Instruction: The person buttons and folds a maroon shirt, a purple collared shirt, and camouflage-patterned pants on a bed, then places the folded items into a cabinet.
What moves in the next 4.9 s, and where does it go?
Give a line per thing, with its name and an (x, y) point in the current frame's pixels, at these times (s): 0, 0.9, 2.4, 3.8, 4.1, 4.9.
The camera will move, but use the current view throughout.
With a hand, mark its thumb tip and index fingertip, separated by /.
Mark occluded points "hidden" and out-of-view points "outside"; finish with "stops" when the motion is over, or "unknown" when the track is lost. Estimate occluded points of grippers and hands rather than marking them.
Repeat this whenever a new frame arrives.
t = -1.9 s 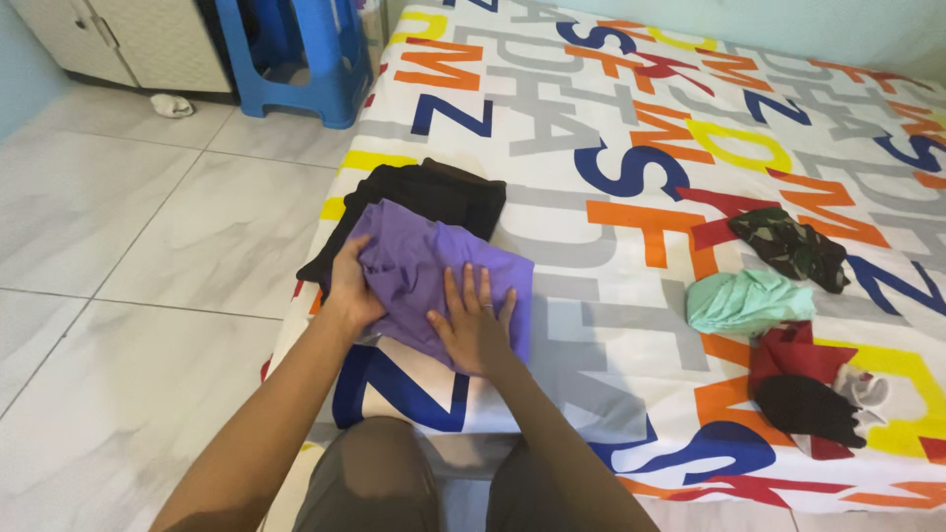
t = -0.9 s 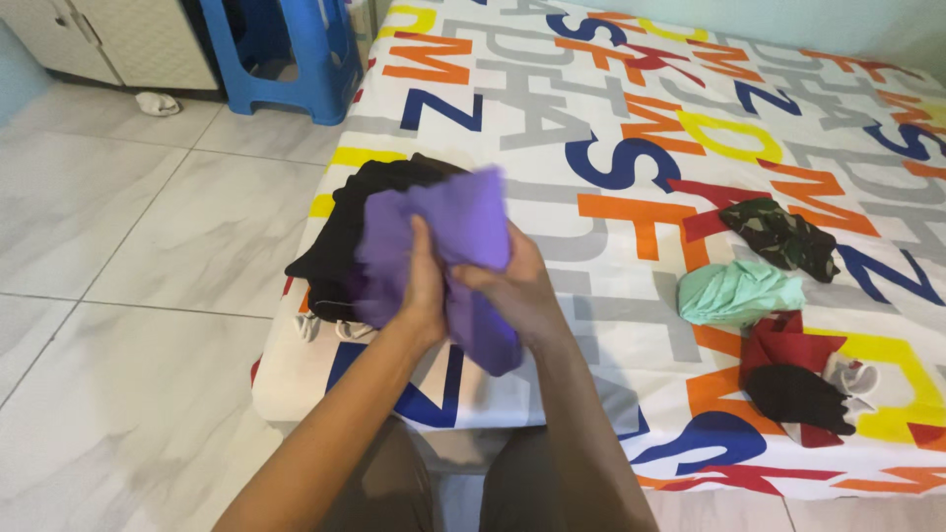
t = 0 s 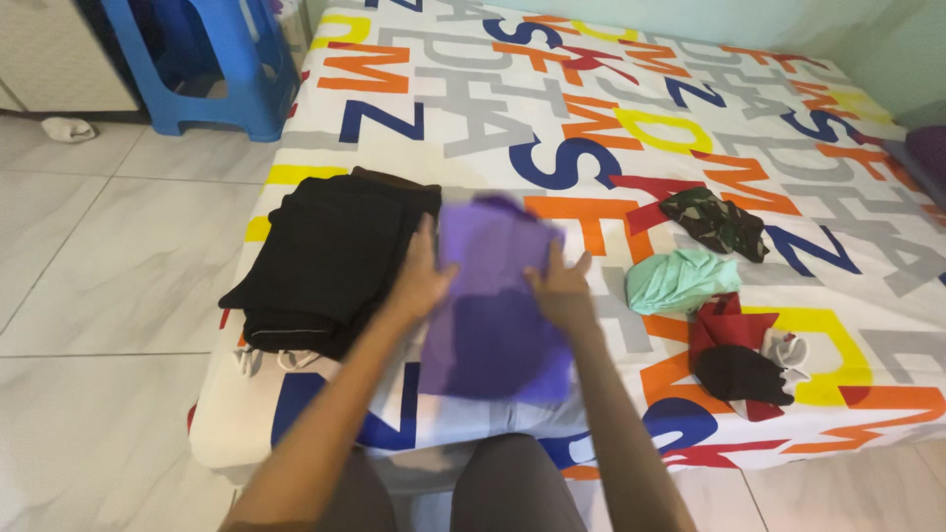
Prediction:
folded purple shirt bundle: (495, 303) (496, 281) stops
camouflage pants: (715, 223) (715, 223) (448, 281) (474, 346) (460, 295) (351, 122)
left hand: (463, 266)/(440, 225) (526, 278)/(497, 243) (484, 235)/(482, 196) (411, 371)/(422, 340) (425, 323)/(382, 279) (261, 104)/(214, 71)
right hand: (521, 268)/(545, 231) (618, 253)/(639, 247) (488, 371)/(509, 286) (569, 370)/(567, 364) (510, 291)/(538, 260) (428, 154)/(418, 143)

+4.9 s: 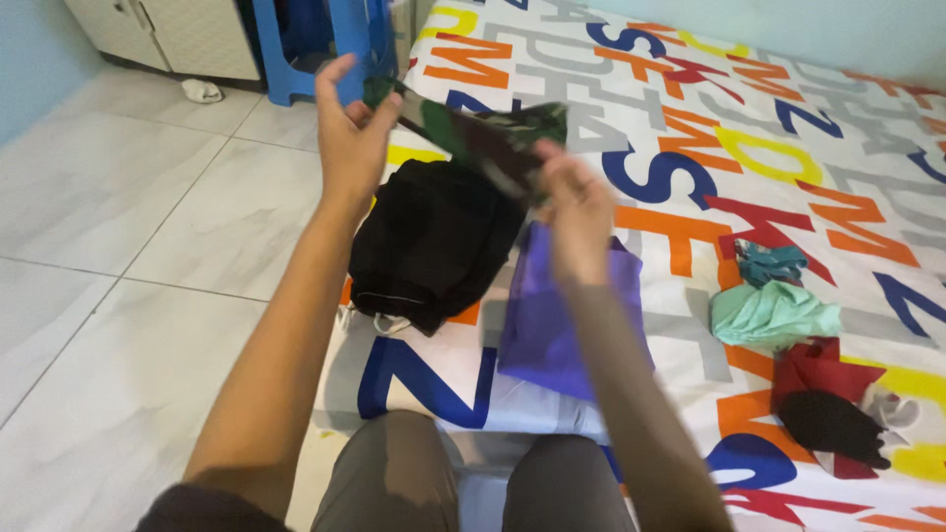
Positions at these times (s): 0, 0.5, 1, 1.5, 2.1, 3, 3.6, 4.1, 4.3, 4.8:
camouflage pants: (476, 136) (418, 232) (430, 238) (445, 238) outside outside outside outside outside outside
stack of folded black clothes: (432, 244) (432, 244) (425, 282) (440, 305) outside hidden outside outside outside outside
left hand: (395, 109)/(359, 75) (402, 242)/(360, 210) (399, 239)/(347, 233) (423, 213)/(438, 229) outside unknown
right hand: (540, 174)/(530, 161) (432, 251)/(435, 227) (449, 253)/(503, 257) (487, 226)/(469, 233) outside outside outside outside outside outside

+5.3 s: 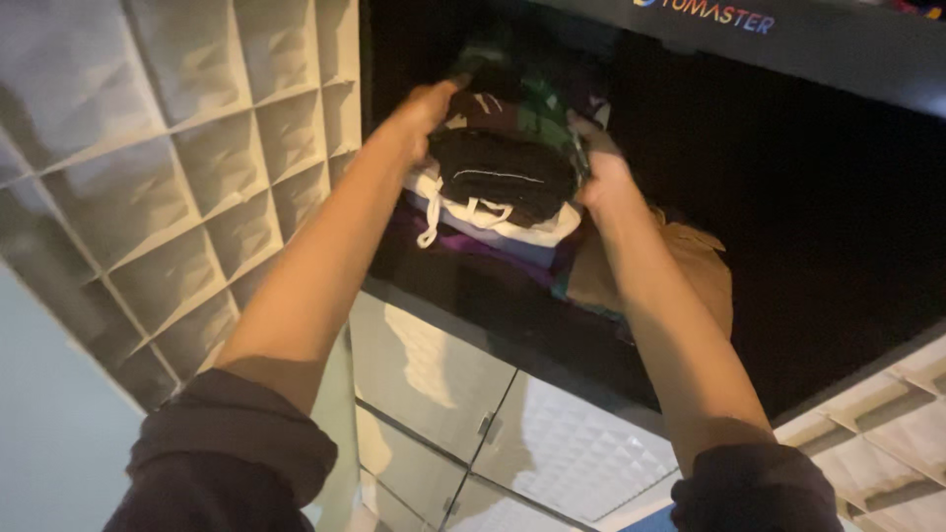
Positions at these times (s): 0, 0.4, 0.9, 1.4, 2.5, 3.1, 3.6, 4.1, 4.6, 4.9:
camouflage pants: (520, 100) (538, 109) (534, 100) (529, 114) hidden hidden hidden hidden hidden hidden
stack of folded black clothes: (506, 170) (511, 169) (514, 161) (511, 182) (944, 433) stops
left hand: (470, 66)/(482, 91) (497, 79)/(487, 90) (525, 109)/(507, 99) (510, 127)/(502, 124) (772, 407)/(794, 360) unknown
right hand: (582, 104)/(556, 104) (578, 135)/(603, 121) (509, 89)/(517, 72) (527, 122)/(526, 117) outside unknown

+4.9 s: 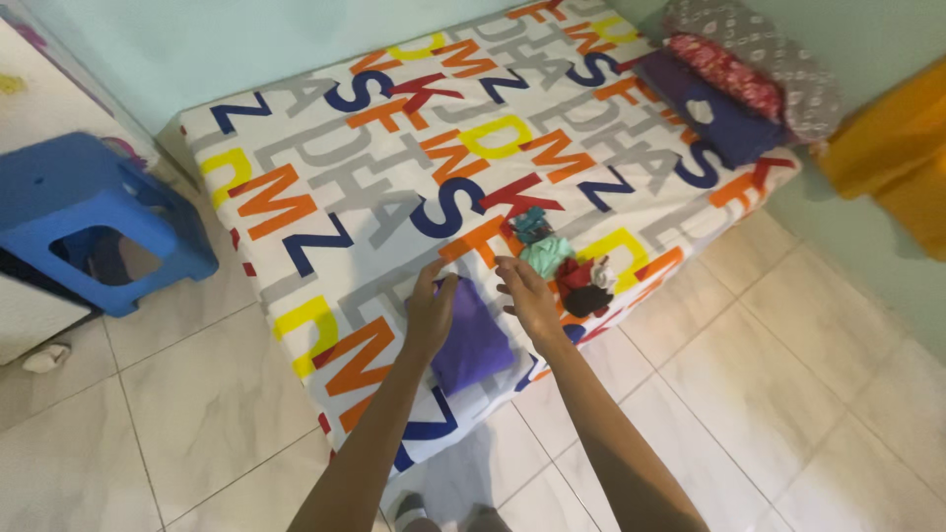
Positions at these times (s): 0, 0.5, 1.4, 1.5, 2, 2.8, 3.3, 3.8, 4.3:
folded purple shirt bundle: (469, 335) (454, 336) (442, 305) (439, 297) (376, 262) outside outside outside outside
left hand: (452, 276)/(444, 259) (439, 318)/(416, 308) (409, 293)/(392, 277) (405, 286)/(385, 268) (304, 242)/(250, 197) outside outside unknown
right hand: (504, 266)/(496, 260) (465, 306)/(468, 300) (462, 281)/(468, 261) (462, 274)/(469, 253) (411, 211)/(428, 167) outside outside outside outside

